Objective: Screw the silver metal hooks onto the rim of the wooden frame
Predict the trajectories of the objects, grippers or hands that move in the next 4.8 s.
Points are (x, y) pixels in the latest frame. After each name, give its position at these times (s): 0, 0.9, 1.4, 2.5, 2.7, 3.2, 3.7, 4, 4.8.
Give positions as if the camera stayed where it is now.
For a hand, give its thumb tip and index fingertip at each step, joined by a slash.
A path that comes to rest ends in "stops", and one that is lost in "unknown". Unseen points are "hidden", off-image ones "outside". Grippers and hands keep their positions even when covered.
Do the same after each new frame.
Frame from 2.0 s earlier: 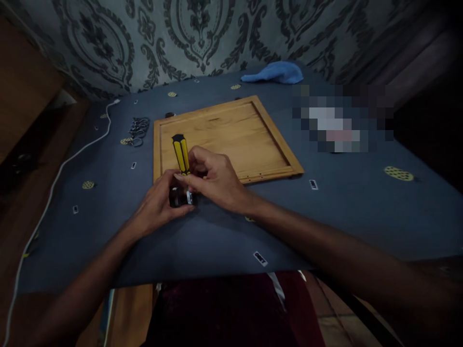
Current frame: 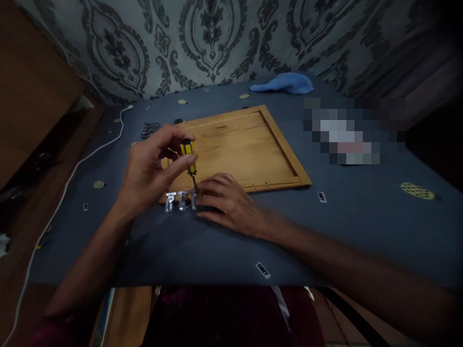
yellow and black screwdriver: (190, 164) (180, 163) (177, 164) (179, 167) (180, 166) (179, 165) (179, 165) stops
left hand: (200, 156)/(196, 143) (184, 157)/(183, 133) (177, 158)/(178, 136) (188, 168)/(190, 141) (187, 167)/(190, 137) (187, 165)/(189, 135) (190, 168)/(189, 134) (190, 167)/(190, 138) (186, 163)/(184, 130)
right hand: (196, 215)/(194, 205) (200, 204)/(193, 203) stops

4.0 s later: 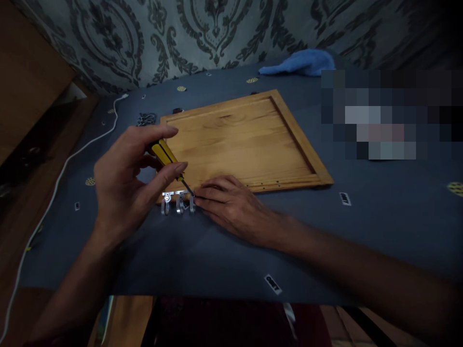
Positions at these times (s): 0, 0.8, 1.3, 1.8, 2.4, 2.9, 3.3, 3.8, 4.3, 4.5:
left hand: (185, 165)/(182, 128) (180, 160)/(172, 115) (187, 168)/(183, 130) (186, 167)/(183, 128) (185, 166)/(187, 122) (177, 161)/(177, 115) (182, 168)/(186, 128) (185, 166)/(179, 123) (188, 169)/(184, 125) (188, 166)/(184, 123)

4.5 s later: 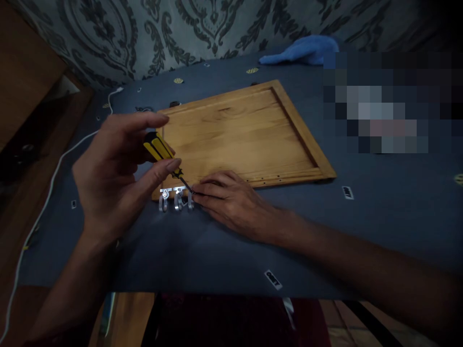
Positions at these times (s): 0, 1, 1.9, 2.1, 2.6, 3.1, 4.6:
left hand: (185, 160)/(178, 113) (175, 156)/(170, 111) (186, 168)/(177, 116) (184, 163)/(177, 110) (188, 169)/(181, 121) (185, 167)/(181, 125) (182, 176)/(174, 129)

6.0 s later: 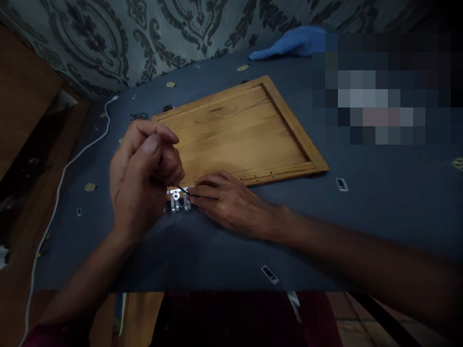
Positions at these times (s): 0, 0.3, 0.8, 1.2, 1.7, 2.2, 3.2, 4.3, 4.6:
yellow and black screwdriver: (165, 174) (165, 174) (165, 166) (160, 173) (154, 172) (143, 173) (157, 174) (148, 171) (149, 171)
left hand: (166, 125)/(174, 144) (178, 127)/(189, 160) (171, 108)/(191, 142) (157, 115)/(173, 132) (136, 115)/(182, 156) (47, 84)/(140, 144) (153, 102)/(176, 140) (86, 101)/(150, 142) (85, 95)/(154, 147)

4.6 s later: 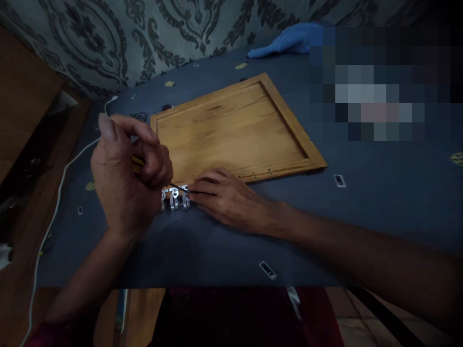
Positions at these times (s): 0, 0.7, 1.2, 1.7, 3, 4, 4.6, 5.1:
yellow and black screwdriver: (147, 167) (158, 168) (159, 165) (156, 173) (159, 173) (142, 165) (151, 164) (160, 176)
left hand: (84, 94)/(151, 143) (150, 73)/(178, 148) (158, 84)/(174, 136) (153, 120)/(187, 185) (160, 108)/(182, 143) (114, 83)/(156, 134) (154, 93)/(168, 146) (162, 112)/(186, 171)

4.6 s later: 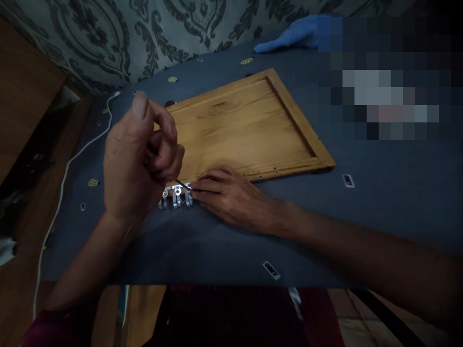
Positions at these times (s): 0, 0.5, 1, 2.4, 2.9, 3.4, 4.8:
yellow and black screwdriver: (156, 160) (165, 172) (166, 167) (155, 159) (160, 169) (159, 164) (158, 161)
left hand: (160, 84)/(173, 141) (170, 102)/(193, 167) (179, 106)/(199, 158) (139, 73)/(168, 131) (170, 88)/(181, 125) (163, 72)/(187, 142) (151, 71)/(181, 138)

